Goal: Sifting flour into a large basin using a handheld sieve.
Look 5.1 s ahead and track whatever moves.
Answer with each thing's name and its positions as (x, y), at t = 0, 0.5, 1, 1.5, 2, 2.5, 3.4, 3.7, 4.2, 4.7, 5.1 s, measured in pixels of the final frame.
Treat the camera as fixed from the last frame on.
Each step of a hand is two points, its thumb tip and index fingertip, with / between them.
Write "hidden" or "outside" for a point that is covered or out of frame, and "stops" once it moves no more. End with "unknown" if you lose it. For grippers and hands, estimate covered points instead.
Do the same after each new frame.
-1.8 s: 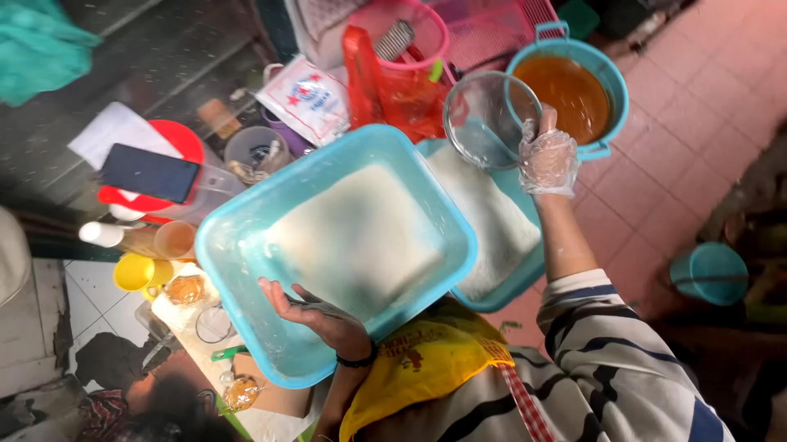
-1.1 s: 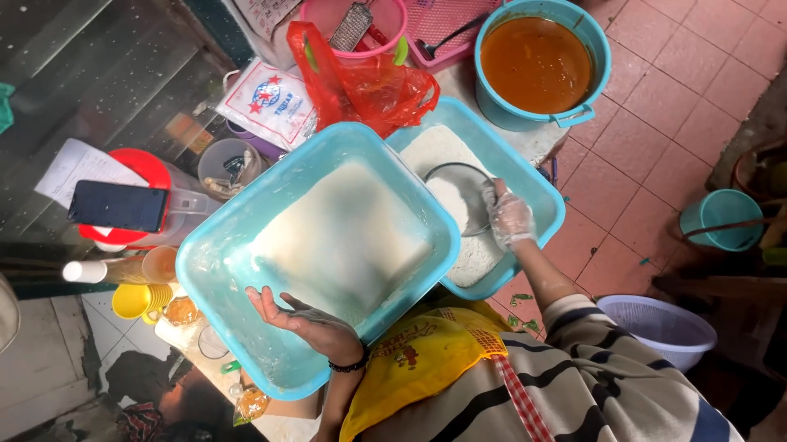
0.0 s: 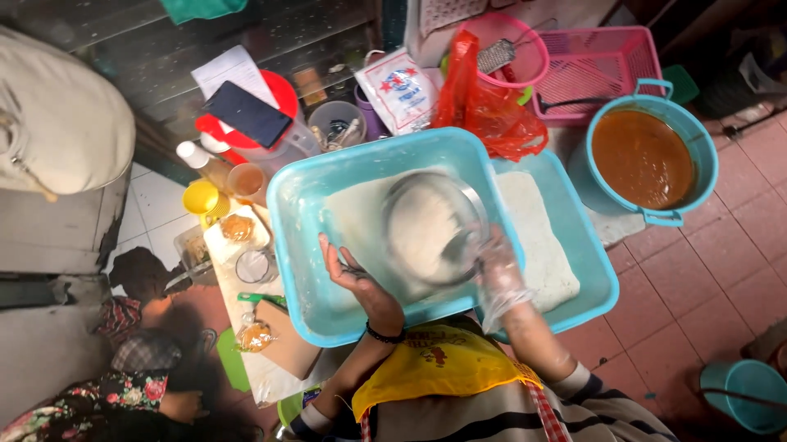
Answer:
round metal sieve: (434, 228) (419, 241) (425, 232) (418, 247) (427, 231) (416, 249) (427, 229) (420, 247) (419, 251) (428, 243) (428, 241)
left hand: (363, 284)/(332, 243) (360, 283)/(330, 247) (353, 279)/(324, 246) (343, 277)/(320, 246) (342, 280)/(318, 248) (343, 280)/(318, 249) (341, 282)/(317, 250) (343, 286)/(317, 251) (348, 275)/(318, 251) (357, 267)/(319, 249) (365, 263)/(320, 249)
right hand: (467, 237)/(473, 227) (444, 236)/(461, 238) (455, 245)/(462, 222) (454, 251)/(452, 220) (462, 244)/(470, 211) (451, 253)/(453, 220) (460, 243)/(467, 209) (456, 249)/(461, 218) (452, 241)/(466, 219) (465, 245)/(471, 220) (455, 233)/(467, 238)

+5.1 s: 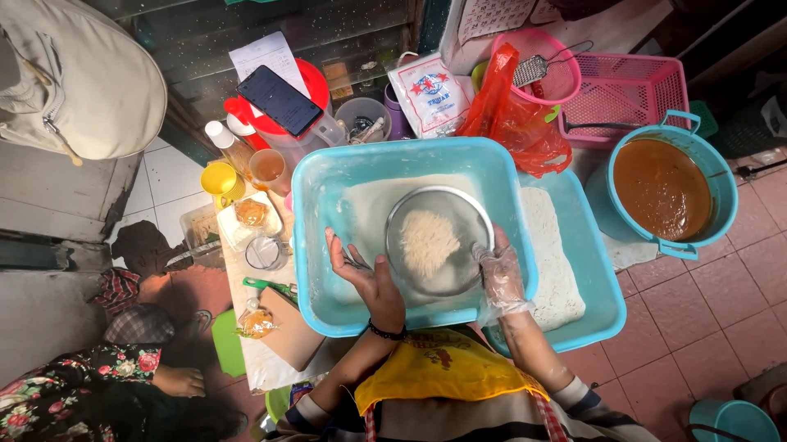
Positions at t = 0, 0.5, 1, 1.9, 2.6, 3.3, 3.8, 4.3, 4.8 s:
round metal sieve: (439, 241) (427, 257) (436, 242) (431, 256) (428, 257) (437, 241) (425, 256) (537, 92) (521, 99)
left hand: (378, 254)/(335, 235) (371, 254)/(332, 236) (371, 253)/(331, 234) (373, 255)/(335, 234) (371, 255)/(337, 234) (371, 253)/(337, 233) (367, 256)/(334, 232) (333, 247)/(304, 224) (333, 245)/(309, 223)
right hand: (467, 236)/(478, 242) (463, 245)/(462, 227) (469, 239)/(476, 225) (468, 250)/(463, 235) (466, 251)/(464, 234) (476, 244)/(470, 227) (463, 247)/(459, 229) (571, 105)/(581, 87) (559, 122)/(550, 94)

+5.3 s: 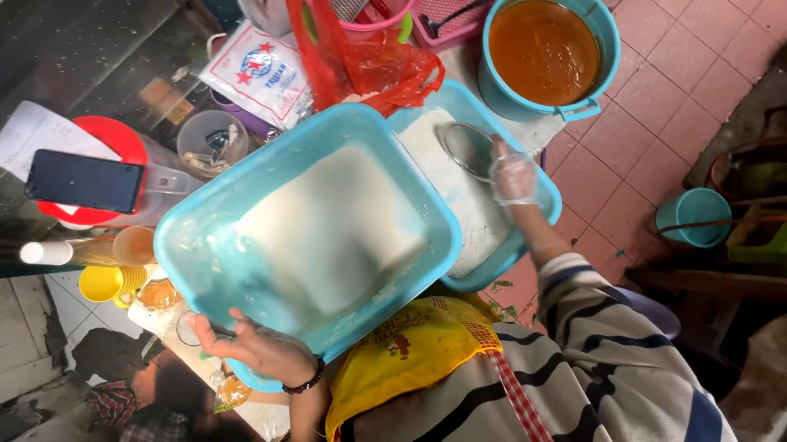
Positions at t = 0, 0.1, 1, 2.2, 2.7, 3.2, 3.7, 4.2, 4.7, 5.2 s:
round metal sieve: (470, 151) (437, 161) (464, 231) (312, 223) (310, 244) (311, 230) (310, 251) (313, 233) (316, 233) (315, 252)
large turquoise rectangular basin: (309, 243) (310, 241) (318, 243) (294, 270) stops
right hand: (497, 144)/(493, 138) (478, 169)/(470, 150) (478, 225)/(482, 209) (351, 217)/(353, 205) (342, 222)/(345, 197) (352, 222)/(342, 202) (370, 222)/(349, 230) (351, 222)/(340, 200) (352, 210)/(342, 191) (352, 228)/(338, 212)

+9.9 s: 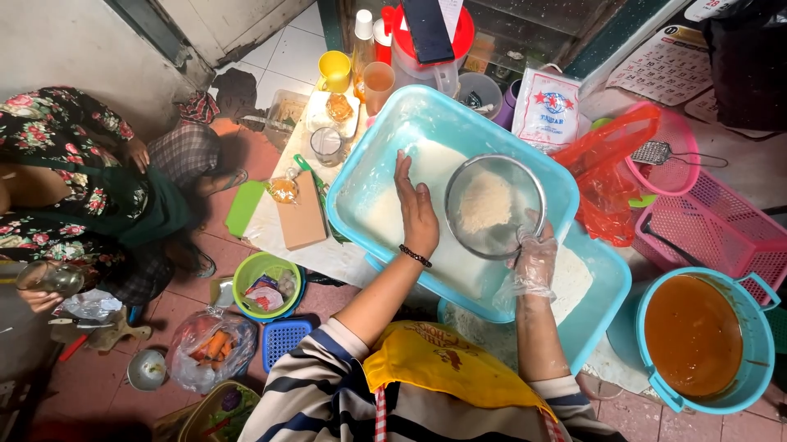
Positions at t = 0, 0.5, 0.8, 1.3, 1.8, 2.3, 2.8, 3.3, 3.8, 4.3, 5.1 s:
round metal sieve: (494, 206) (477, 218) (497, 206) (477, 217) (486, 212) (479, 210) (484, 209) (474, 211) (481, 208) stops
left hand: (419, 181)/(410, 155) (422, 180)/(414, 155) (420, 181)/(411, 155) (420, 181)/(412, 155) (418, 180)/(410, 155) (418, 179)/(411, 154) (416, 178)/(409, 151) (418, 179)/(413, 153) (419, 178)/(415, 151) (428, 176)/(426, 149) (442, 180)/(435, 150)
right hand: (521, 226)/(531, 219) (503, 227)/(518, 214) (524, 224)/(540, 216) (507, 228)/(525, 215) (510, 228)/(532, 222) (510, 229)/(518, 213) (512, 226)/(524, 216) (505, 226)/(516, 215) (513, 226)/(521, 216) (520, 228)/(517, 213) (507, 229)/(515, 211)

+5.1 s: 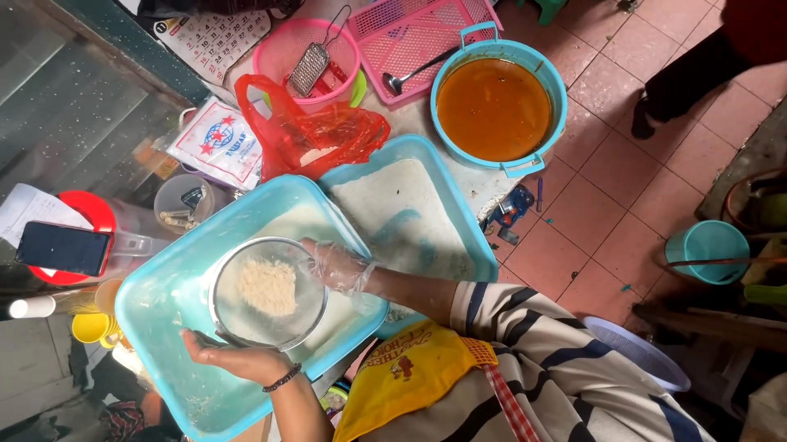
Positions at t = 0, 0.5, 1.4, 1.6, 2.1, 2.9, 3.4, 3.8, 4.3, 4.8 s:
left hand: (203, 358)/(188, 332) (205, 363)/(190, 336) (212, 365)/(196, 339) (215, 366)/(199, 339) (216, 367)/(199, 339) (218, 365)/(201, 338) (214, 365)/(196, 337) (212, 357)/(198, 331) (202, 352)/(191, 336) (209, 356)/(192, 346)
right hand: (307, 270)/(293, 256) (315, 261)/(306, 245) (312, 275)/(296, 253) (313, 273)/(297, 255) (316, 266)/(305, 251) (321, 271)/(304, 252) (316, 270)/(302, 251) (319, 265)/(305, 247) (314, 266)/(302, 242) (312, 276)/(300, 262)

